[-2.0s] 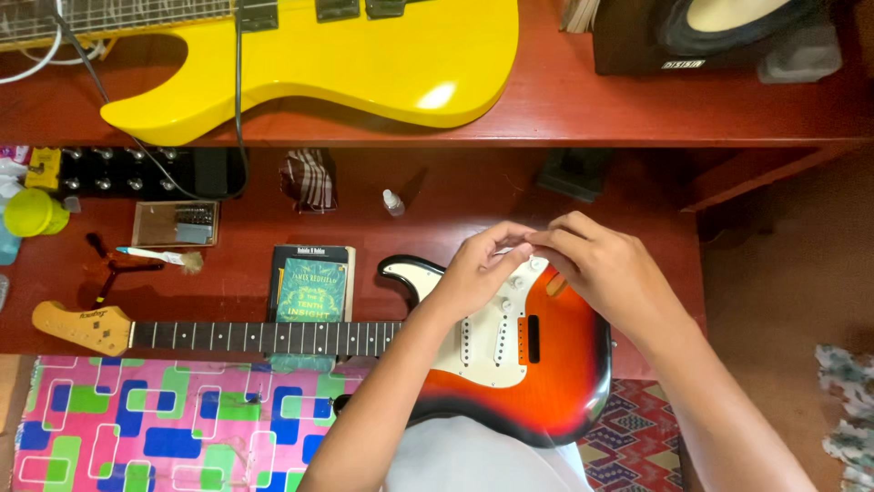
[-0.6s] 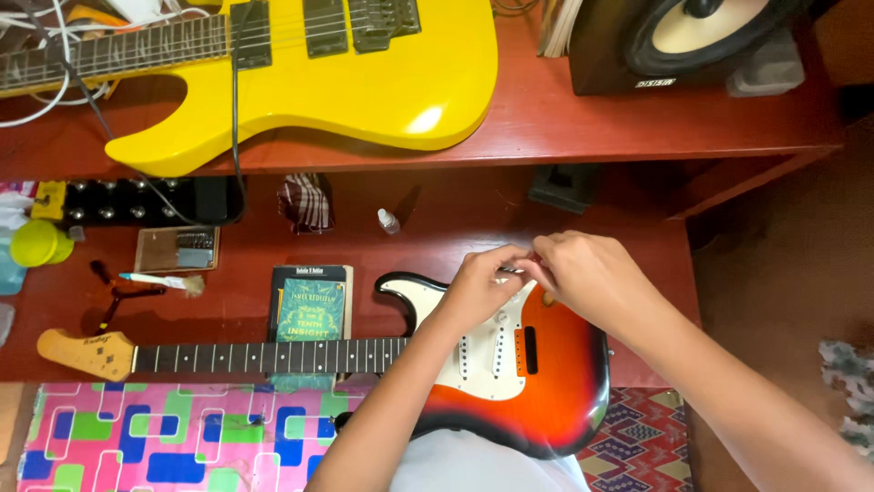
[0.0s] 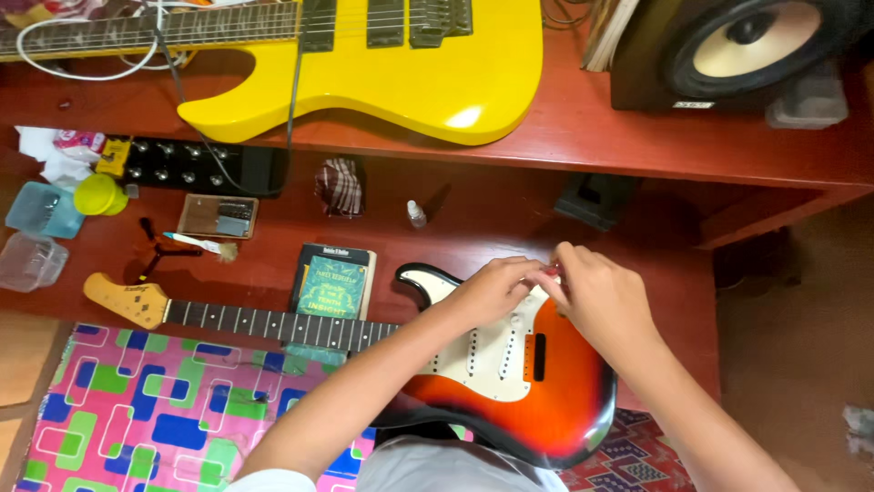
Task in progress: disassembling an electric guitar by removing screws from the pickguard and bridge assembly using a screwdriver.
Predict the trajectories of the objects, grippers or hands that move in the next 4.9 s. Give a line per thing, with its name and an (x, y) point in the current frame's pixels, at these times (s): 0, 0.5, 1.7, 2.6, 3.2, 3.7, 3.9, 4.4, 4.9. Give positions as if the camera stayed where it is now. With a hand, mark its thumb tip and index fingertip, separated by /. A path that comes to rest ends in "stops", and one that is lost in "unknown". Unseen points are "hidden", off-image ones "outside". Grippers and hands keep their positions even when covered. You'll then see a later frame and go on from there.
red-handled screwdriver: (549, 272) (305, 406) outside outside outside outside outside outside outside
left hand: (529, 283)/(546, 282) (294, 436)/(308, 412) outside outside outside outside outside outside outside
right hand: (539, 281)/(561, 274) (289, 417)/(324, 415) (30, 263)/(41, 261) (41, 266)/(45, 263) (67, 271)/(76, 267) outside outside outside (62, 269)/(68, 267)

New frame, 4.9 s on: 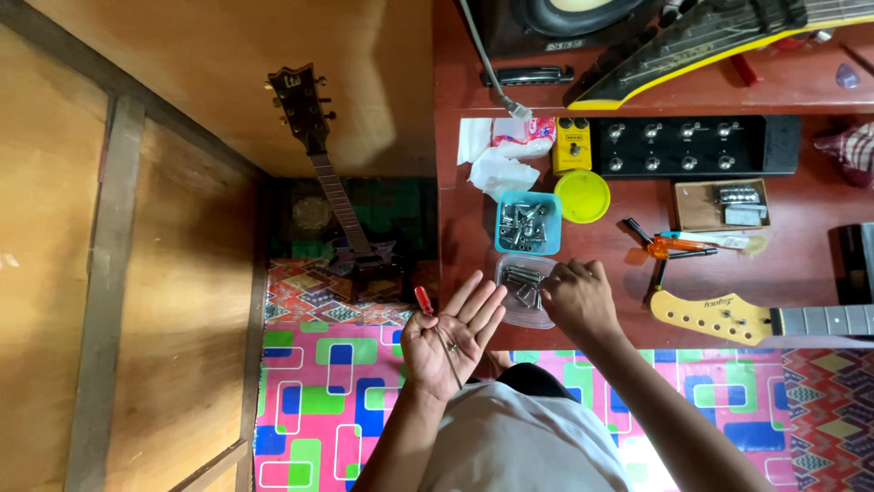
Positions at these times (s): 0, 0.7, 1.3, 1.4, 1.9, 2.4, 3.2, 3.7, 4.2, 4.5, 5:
red-handled screwdriver: (437, 329) (433, 329) (468, 326) (484, 326) (699, 366) outside (850, 256) (815, 267) (850, 271) outside outside
bunch of small screws: (452, 346) (448, 347) (484, 351) (497, 354) hidden hidden hidden hidden hidden hidden hidden
left hand: (429, 323)/(478, 277) (425, 327)/(474, 278) (476, 319)/(526, 278) (496, 323)/(548, 284) (719, 388)/(776, 353) outside (870, 245)/outside (833, 254)/(841, 235) outside outside outside
right hand: (545, 291)/(547, 287) (539, 288)/(544, 287) (502, 371)/(506, 358) (501, 367)/(514, 363) (711, 441)/(699, 412) outside outside outside outside outside outside

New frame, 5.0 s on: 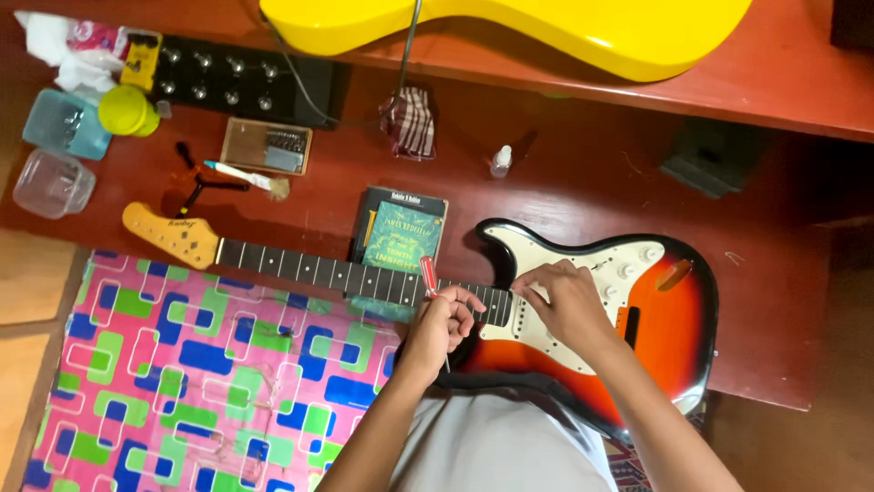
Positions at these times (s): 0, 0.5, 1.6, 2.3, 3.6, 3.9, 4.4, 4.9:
red-handled screwdriver: (433, 294) (439, 311) (467, 295) (548, 299) (560, 305) (563, 305) (543, 300) (544, 280)
left hand: (456, 306)/(481, 307) (465, 326)/(488, 323) (480, 317)/(502, 324) (531, 343)/(551, 333) (504, 285)/(512, 282) (504, 287)/(512, 284) (536, 292)/(544, 272) (541, 291)/(550, 267)
right hand: (519, 292)/(517, 290) (519, 296)/(514, 291) (518, 295)/(518, 286) (549, 302)/(536, 304) (566, 312)/(567, 302) (571, 309)/(572, 299) (540, 299)/(555, 315) (567, 305)/(551, 290)

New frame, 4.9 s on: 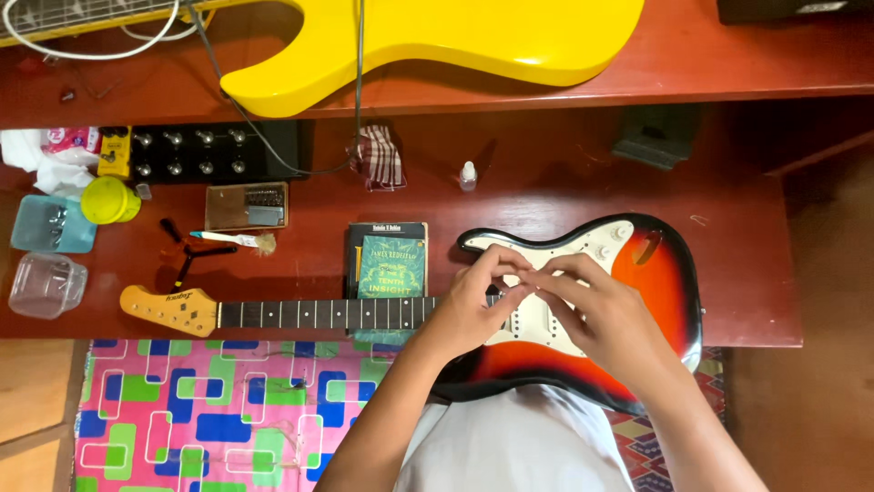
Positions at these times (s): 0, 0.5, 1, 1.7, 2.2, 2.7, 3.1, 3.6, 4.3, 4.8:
red-handled screwdriver: (526, 279) (518, 281) (523, 287) (520, 276) (518, 281) (515, 288) (524, 291) (609, 346) (749, 346) (785, 339)
left hand: (527, 290)/(529, 266) (517, 297)/(529, 263) (528, 296)/(542, 279) (531, 287)/(531, 271) (524, 288)/(530, 274) (373, 272)/(381, 252) (376, 273)/(381, 266) (381, 272)/(384, 264) (605, 295)/(610, 292) (611, 292)/(611, 284)
right hand: (552, 298)/(534, 286) (536, 300)/(533, 302) (536, 291)/(541, 291) (532, 287)/(540, 272) (540, 286)/(547, 284) (510, 298)/(532, 297) (516, 302)/(538, 294) (634, 354)/(652, 360) (778, 333)/(766, 334) (804, 324)/(793, 323)

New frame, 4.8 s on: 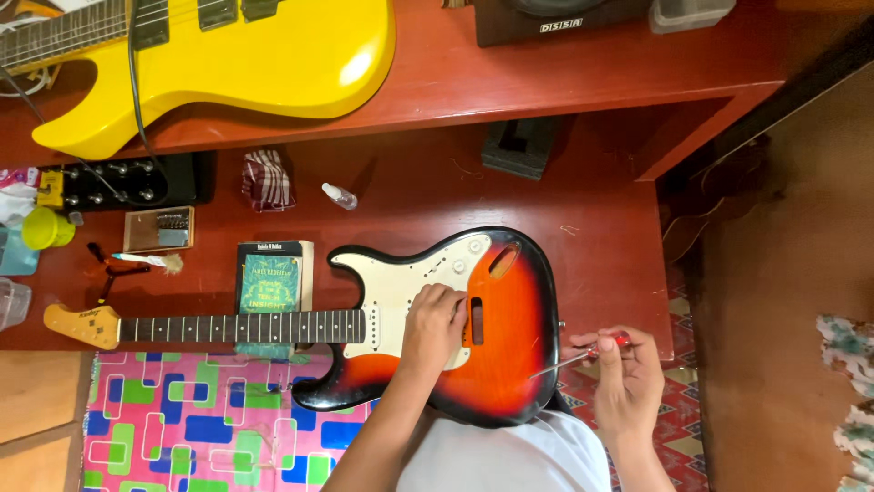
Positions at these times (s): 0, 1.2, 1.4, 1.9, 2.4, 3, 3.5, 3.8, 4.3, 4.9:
red-handled screwdriver: (590, 353) (501, 290) (499, 291) (497, 293) (505, 301) (502, 294) (483, 296) (474, 292) (461, 290) (462, 292)
left hand: (462, 304)/(463, 296) (461, 302)/(459, 301) (461, 302)/(459, 300) (462, 302)/(462, 301) (463, 302)/(463, 301) (461, 302)/(461, 302) (439, 290)/(452, 276) (477, 297)/(476, 286) (463, 293)/(470, 275) (466, 300)/(482, 281)
right hand: (604, 337)/(603, 335) (523, 279)/(519, 275) (518, 281)/(516, 278) (489, 284)/(510, 296) (504, 291)/(528, 311) (499, 284)/(526, 303) (462, 297)/(474, 290) (480, 308)/(472, 288) (478, 305)/(458, 294) (484, 297)/(484, 303)

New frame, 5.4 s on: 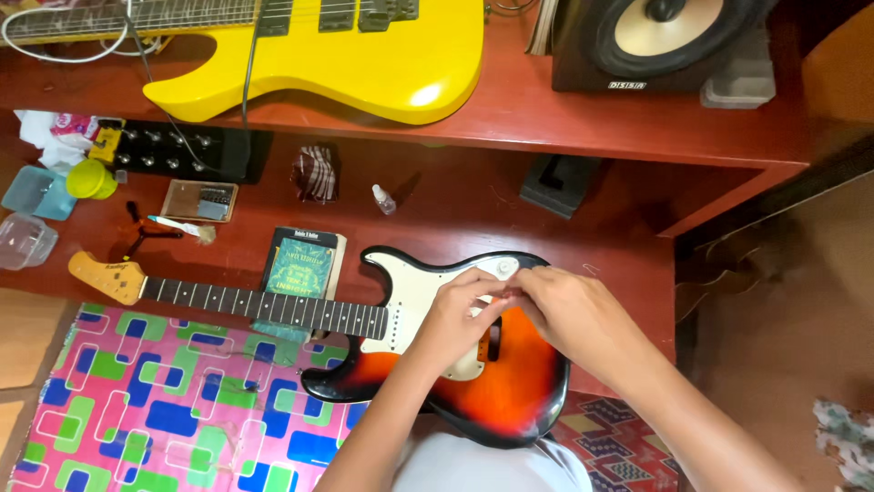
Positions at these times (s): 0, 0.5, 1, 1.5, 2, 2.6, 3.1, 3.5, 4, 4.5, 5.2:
red-handled screwdriver: (508, 290) (508, 290) (508, 300) (489, 295) (514, 314) (462, 285) (487, 379) (496, 339) (520, 299) (492, 269) (463, 269)
left hand: (505, 304)/(514, 287) (506, 300)/(517, 287) (506, 309)/(509, 299) (478, 308)/(501, 272) (289, 279)/(307, 267) (294, 280)/(297, 281) (369, 291)/(372, 287) (450, 273)/(452, 273) (436, 276)/(438, 271) stops
right hand: (517, 304)/(521, 299) (517, 302)/(526, 297) (515, 309)/(519, 301) (499, 314)/(500, 291) (516, 313)/(533, 324) (478, 280)/(488, 294) (519, 400)/(517, 394) (520, 347)/(512, 338) (546, 299)/(531, 295) (520, 270)/(503, 267) (477, 267)/(469, 269)

